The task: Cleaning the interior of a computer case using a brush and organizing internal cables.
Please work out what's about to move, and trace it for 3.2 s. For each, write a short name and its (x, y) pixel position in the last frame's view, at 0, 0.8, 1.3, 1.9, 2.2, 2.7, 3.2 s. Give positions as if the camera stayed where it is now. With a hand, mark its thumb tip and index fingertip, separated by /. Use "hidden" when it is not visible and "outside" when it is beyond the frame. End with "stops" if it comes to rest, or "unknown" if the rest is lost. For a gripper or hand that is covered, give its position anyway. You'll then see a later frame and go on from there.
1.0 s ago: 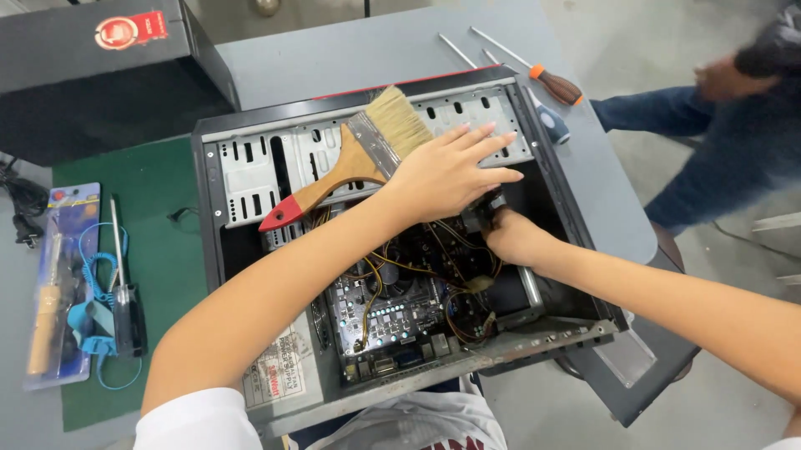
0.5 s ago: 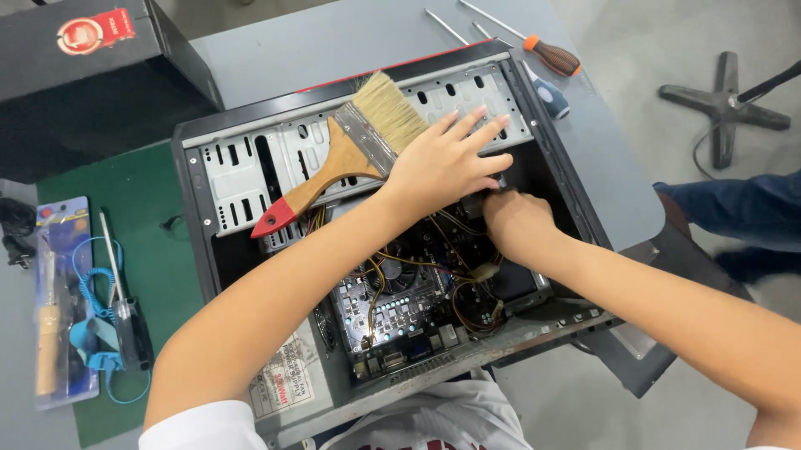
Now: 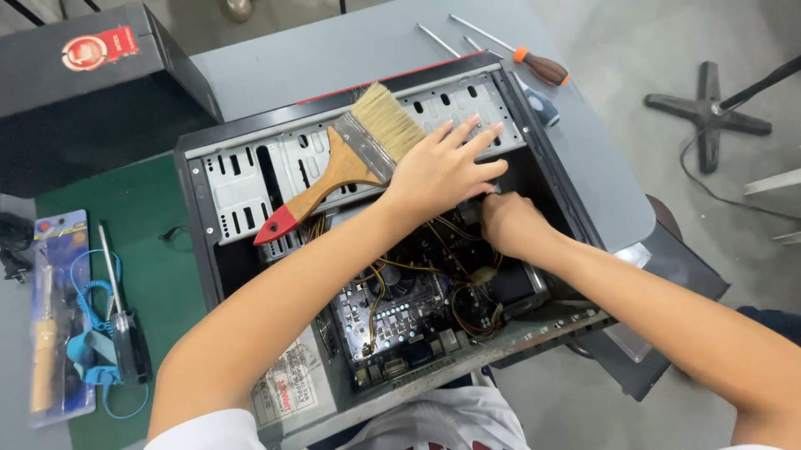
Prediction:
yellow and black SATA power cable: (498, 259) (497, 260) (497, 259) (499, 259) (508, 264) (518, 284) (452, 323)
left hand: (494, 188)/(515, 158) (493, 186)/(511, 158) (493, 185)/(512, 158) (490, 189)/(511, 159) (484, 183)/(504, 160) (454, 330)/(455, 285) (385, 358)/(385, 343)
right hand: (494, 220)/(497, 221) (495, 220)/(497, 219) (494, 222)/(497, 220) (486, 228)/(502, 232) (498, 238)/(524, 255) (545, 260)/(516, 272) (492, 294)/(496, 279)

